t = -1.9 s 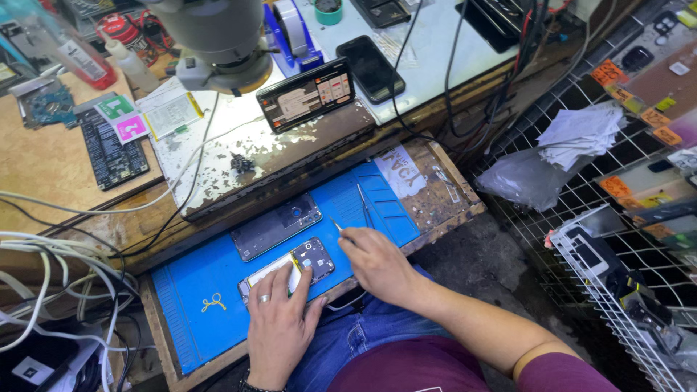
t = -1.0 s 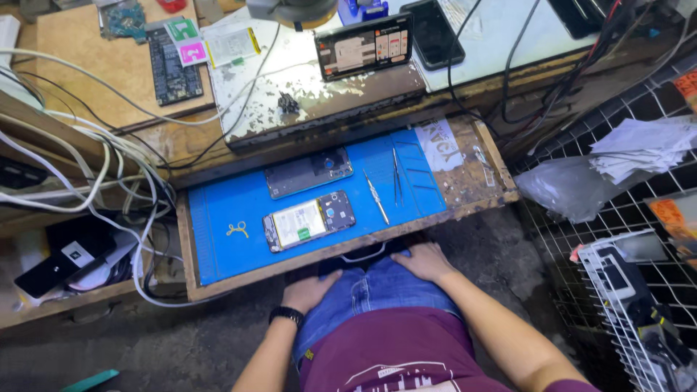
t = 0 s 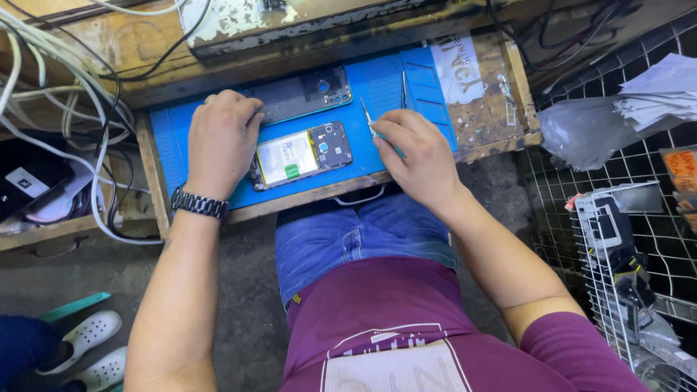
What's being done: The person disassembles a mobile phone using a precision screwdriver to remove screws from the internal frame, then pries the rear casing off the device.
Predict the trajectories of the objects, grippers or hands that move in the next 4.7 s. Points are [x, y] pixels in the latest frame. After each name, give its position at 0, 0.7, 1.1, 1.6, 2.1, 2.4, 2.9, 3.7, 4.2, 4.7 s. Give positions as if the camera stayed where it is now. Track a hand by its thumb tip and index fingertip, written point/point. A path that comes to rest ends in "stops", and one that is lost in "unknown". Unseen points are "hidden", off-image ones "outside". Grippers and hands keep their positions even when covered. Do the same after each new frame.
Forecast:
silver precision screwdriver: [377, 134] [375, 143] [377, 142] [379, 143] [379, 145] [378, 145] [373, 135] [381, 134] [379, 161] [378, 169]
left hand: [259, 119]/[258, 114] [276, 103]/[270, 108] [280, 108]/[278, 110] [282, 107]/[274, 108] [265, 111]/[264, 111] [272, 122]/[272, 115] [274, 106]/[267, 111] [290, 134]/[299, 146] [301, 151]/[310, 161] [302, 155]/[314, 161]
right hand: [377, 145]/[376, 131] [377, 138]/[373, 121] [377, 139]/[376, 121] [380, 136]/[377, 119] [377, 140]/[375, 122] [375, 142]/[373, 122] [374, 138]/[371, 118] [381, 137]/[386, 114] [371, 155]/[412, 102] [360, 164]/[396, 120]

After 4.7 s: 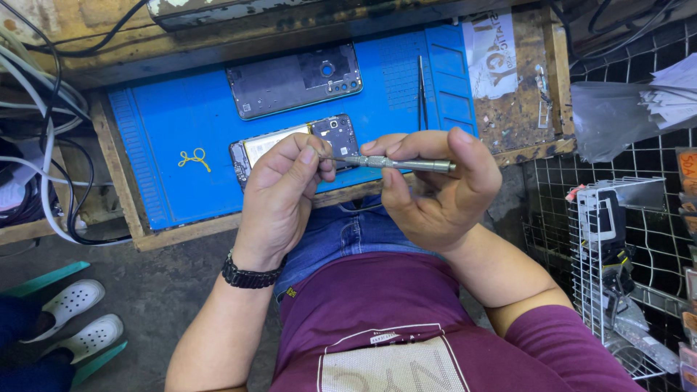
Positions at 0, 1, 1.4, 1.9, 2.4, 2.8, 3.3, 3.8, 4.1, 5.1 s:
silver precision screwdriver: [394, 163] [363, 147] [374, 129] [384, 134] [377, 131] [369, 141] [365, 144] [339, 125] [332, 133] hidden
left hand: [308, 150]/[323, 157] [316, 160]/[318, 156] [313, 161]/[310, 149] [328, 163]/[324, 158] [305, 160]/[303, 146] [319, 169]/[308, 142] [321, 169]/[312, 142] [312, 154]/[311, 116] [305, 157]/[306, 116] [317, 186]/[308, 157]
right hand: [384, 170]/[458, 138] [353, 157]/[381, 120] [366, 138]/[391, 98] [376, 141]/[404, 107] [374, 140]/[405, 100] [366, 153]/[397, 108] [360, 155]/[385, 109] [334, 130]/[339, 93] [314, 128]/[308, 89] [310, 139]/[329, 134]

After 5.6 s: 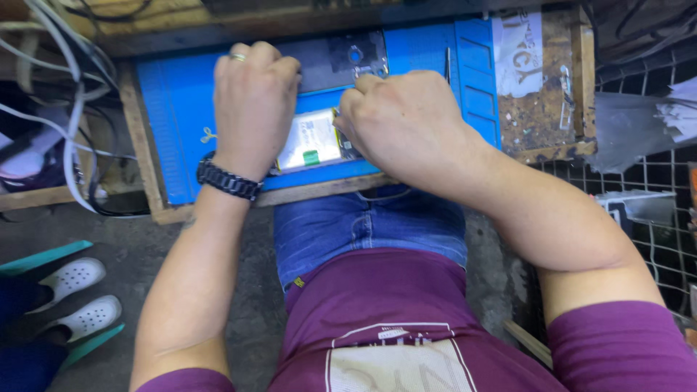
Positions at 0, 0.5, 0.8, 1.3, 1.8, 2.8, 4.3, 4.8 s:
silver precision screwdriver: hidden hidden hidden hidden hidden [394, 103] [374, 132] [363, 138]
left hand: [294, 79]/[293, 80] [287, 68]/[284, 76] [287, 57]/[282, 64] [300, 93]/[302, 69] [313, 117]/[313, 83] [329, 148]/[321, 105] [342, 161]/[346, 118] [343, 160]/[346, 121]
right hand: [350, 125]/[363, 123] [338, 125]/[358, 120] [339, 125]/[351, 119] [346, 124]/[342, 116] [342, 127]/[333, 112] [368, 128]/[413, 50] [359, 149]/[382, 99] [354, 153]/[360, 107]

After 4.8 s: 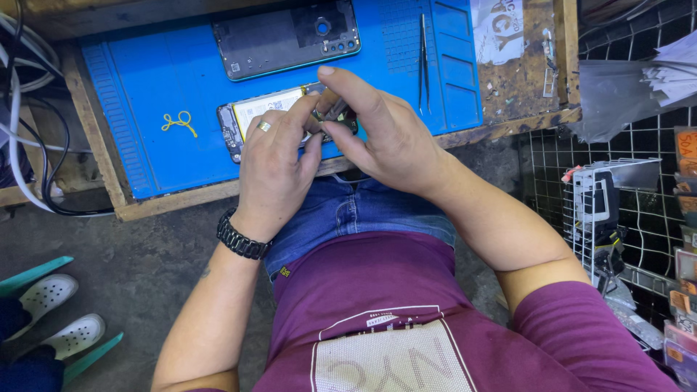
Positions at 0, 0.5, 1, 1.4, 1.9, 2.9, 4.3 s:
left hand: [318, 137]/[314, 92] [314, 140]/[313, 96] [310, 141]/[306, 97] [302, 153]/[291, 120] [348, 189]/[333, 138] [311, 156]/[301, 132] [267, 70]/[266, 66]
right hand: [327, 128]/[326, 73] [329, 128]/[330, 79] [330, 134]/[321, 114] [317, 123]/[341, 115] [323, 129]/[334, 111] [318, 129]/[329, 115] [321, 147]/[319, 136]

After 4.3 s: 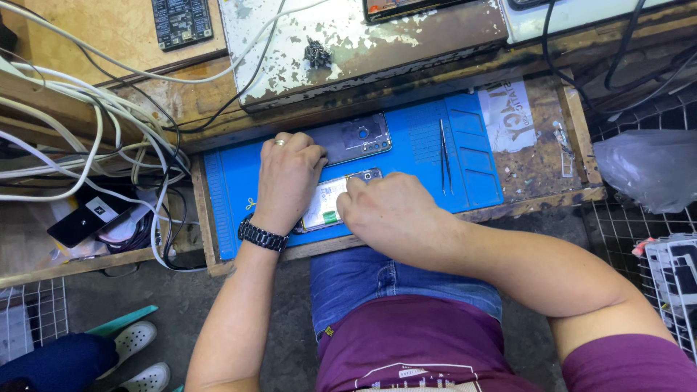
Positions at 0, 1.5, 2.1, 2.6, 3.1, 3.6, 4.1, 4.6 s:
silver precision screwdriver: hidden [434, 178] [435, 185] [428, 187] [414, 183] [404, 191] [400, 200] [398, 204]
left hand: [325, 162]/[324, 159] [357, 202]/[356, 195] [376, 213]/[372, 189] [367, 211]/[365, 194] [372, 214]/[370, 199] [377, 214]/[380, 190] [374, 230]/[381, 192] [374, 230]/[376, 192]
right hand: [361, 219]/[359, 210] [423, 187]/[464, 154] [423, 197]/[467, 156] [417, 199]/[461, 159] [404, 196]/[434, 155] [396, 202]/[410, 169] [396, 209]/[404, 190] [395, 211]/[404, 193]

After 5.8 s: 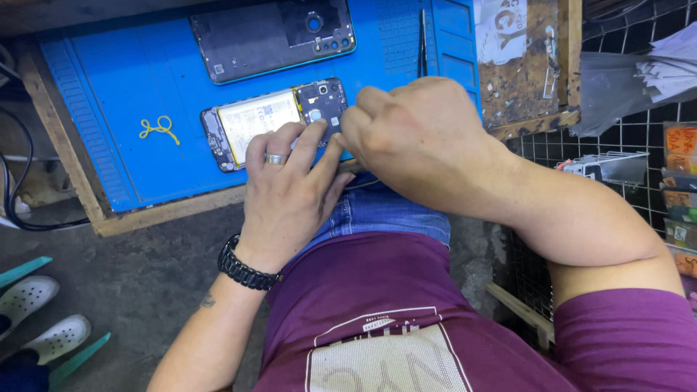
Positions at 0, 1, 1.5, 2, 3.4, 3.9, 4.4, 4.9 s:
silver precision screwdriver: hidden hidden hidden hidden [416, 79] [430, 66] [436, 77] [441, 86]
left hand: [346, 181]/[338, 143] [347, 178]/[339, 140] [344, 182]/[339, 139] [222, 74]/[223, 66] [237, 62]/[230, 79] [255, 59]/[239, 66] [340, 102]/[334, 94] [349, 119]/[346, 115]
right hand: [361, 150]/[368, 140] [353, 144]/[367, 136] [357, 140]/[365, 133] [367, 145]/[366, 141] [416, 84]/[431, 76] [424, 77]/[445, 55] [418, 96]/[472, 46] [418, 108]/[489, 47]

